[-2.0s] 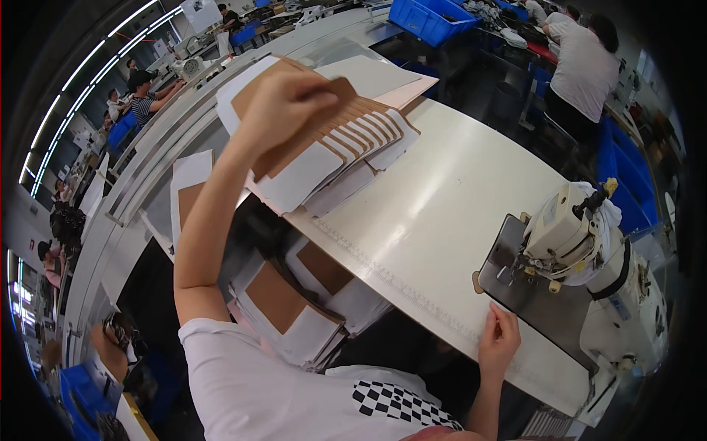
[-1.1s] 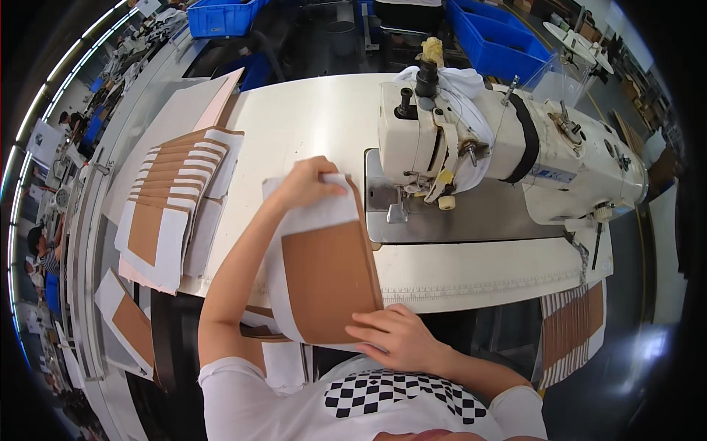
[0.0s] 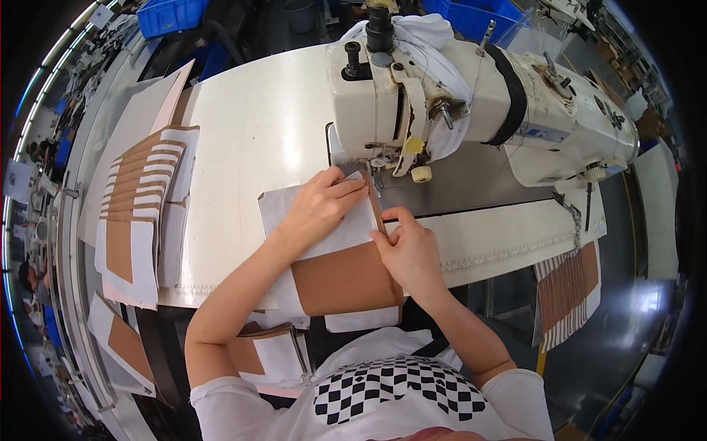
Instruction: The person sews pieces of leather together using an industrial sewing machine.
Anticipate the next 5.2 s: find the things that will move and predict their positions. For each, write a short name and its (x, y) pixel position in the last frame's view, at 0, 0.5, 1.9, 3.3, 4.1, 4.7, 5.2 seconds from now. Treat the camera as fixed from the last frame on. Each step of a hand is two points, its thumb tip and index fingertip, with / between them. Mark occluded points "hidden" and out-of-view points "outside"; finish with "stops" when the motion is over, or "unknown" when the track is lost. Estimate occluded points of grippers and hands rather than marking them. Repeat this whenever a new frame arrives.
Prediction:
brown leather panel with white backing: (341, 279) (343, 278) (340, 277) (344, 261) (342, 254) (340, 246) (339, 242)
left hand: (341, 200)/(363, 187) (345, 197)/(363, 184) (349, 188)/(366, 176) (363, 200)/(371, 189) (363, 200)/(370, 192) (358, 197)/(364, 189) (358, 192)/(362, 185)
right hand: (373, 233)/(386, 222) (379, 234)/(394, 229) (385, 226)/(384, 202) (384, 217)/(385, 195) (383, 218)/(385, 199) (384, 216)/(384, 197) (382, 208)/(384, 195)

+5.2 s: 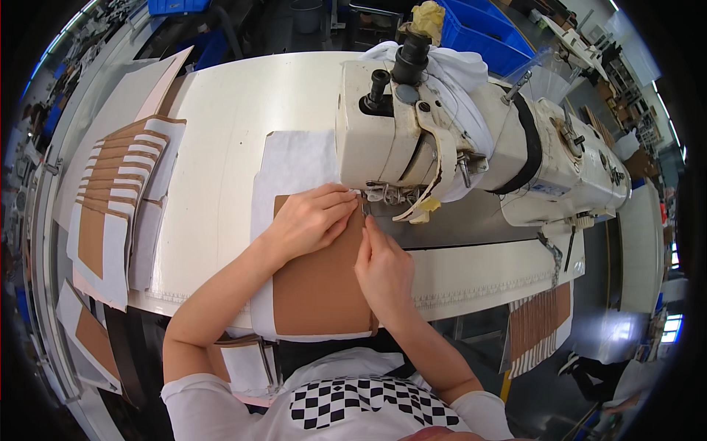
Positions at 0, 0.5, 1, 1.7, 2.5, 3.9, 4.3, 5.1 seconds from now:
brown leather panel with white backing: (319, 265) (319, 259) (319, 250) (316, 241) (317, 229) (314, 208) (314, 201) (313, 182)

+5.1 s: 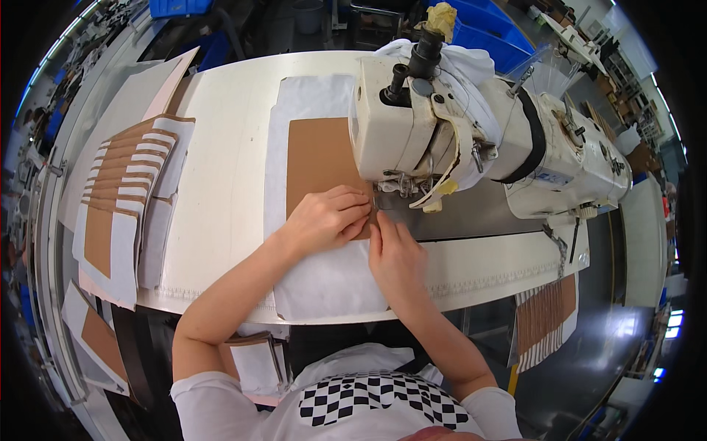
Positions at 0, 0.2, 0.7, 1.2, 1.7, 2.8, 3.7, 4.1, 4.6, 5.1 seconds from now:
brown leather panel with white backing: (325, 176) (324, 173) (325, 164) (327, 156) (325, 153) (325, 140) (322, 116) (328, 98) (261, 158) (221, 352)
left hand: (359, 217)/(368, 208) (359, 217)/(368, 208) (359, 209)/(368, 200) (361, 214)/(368, 205) (361, 211)/(368, 202) (362, 213)/(369, 204) (363, 222)/(368, 211) (321, 150)/(315, 142) (202, 164)/(192, 159) (219, 378)/(223, 382)
right hand: (377, 231)/(381, 217) (379, 235)/(382, 222) (379, 229)/(381, 212) (378, 225)/(380, 217) (379, 224)/(380, 217) (380, 229)/(383, 218) (378, 231)/(378, 220) (401, 258)/(398, 246) (407, 258)/(403, 247) (405, 313)/(393, 309)

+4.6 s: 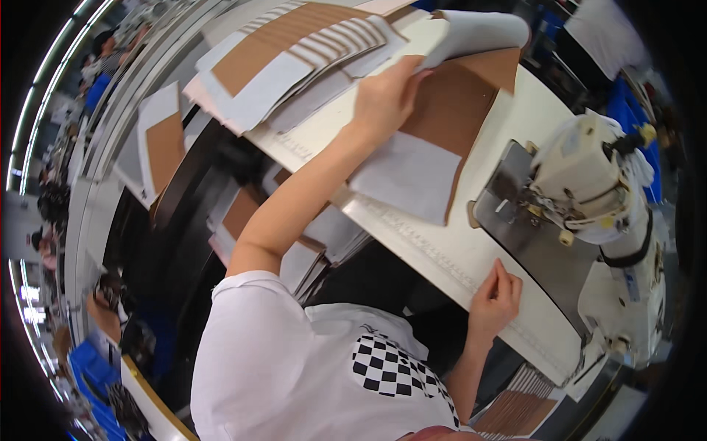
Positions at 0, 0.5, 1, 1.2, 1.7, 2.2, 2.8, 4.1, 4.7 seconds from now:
brown leather panel with white backing: (447, 110) (258, 236) (253, 235) (256, 232) (257, 242) stops
brown leather panel with white backing: (252, 55) (252, 55) (252, 55) (252, 55) (252, 55) (239, 66) (340, 150) (427, 262) (429, 257)
left hand: (409, 75)/(403, 65) (236, 255)/(235, 261) (219, 235)/(216, 236) (210, 224)/(215, 227) (206, 208)/(191, 200) (286, 70)/(279, 65) (415, 140)/(420, 131) (478, 200)/(498, 202) (478, 203)/(498, 204)
right hand: (494, 272)/(498, 260) (470, 310)/(466, 300) (455, 427)/(438, 411) (452, 418)/(444, 408) (430, 412)/(422, 395) (467, 428)/(459, 400) (439, 426)/(422, 409) (483, 232)/(491, 241) (477, 253)/(493, 236)

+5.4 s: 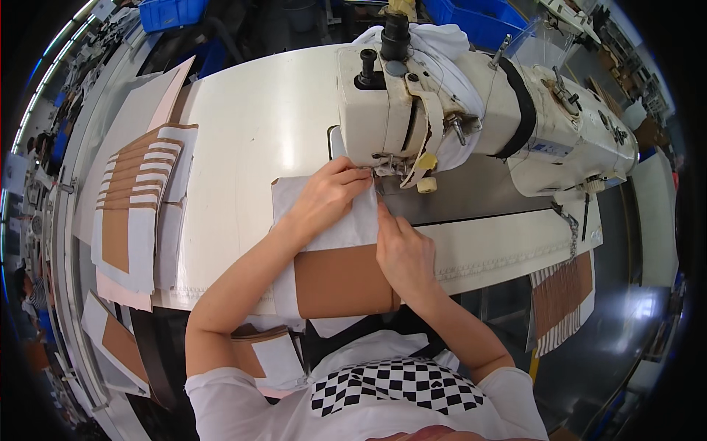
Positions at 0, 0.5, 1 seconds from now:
left hand: (348, 192)/(365, 182) (355, 197)/(366, 185) (359, 203)/(370, 190)

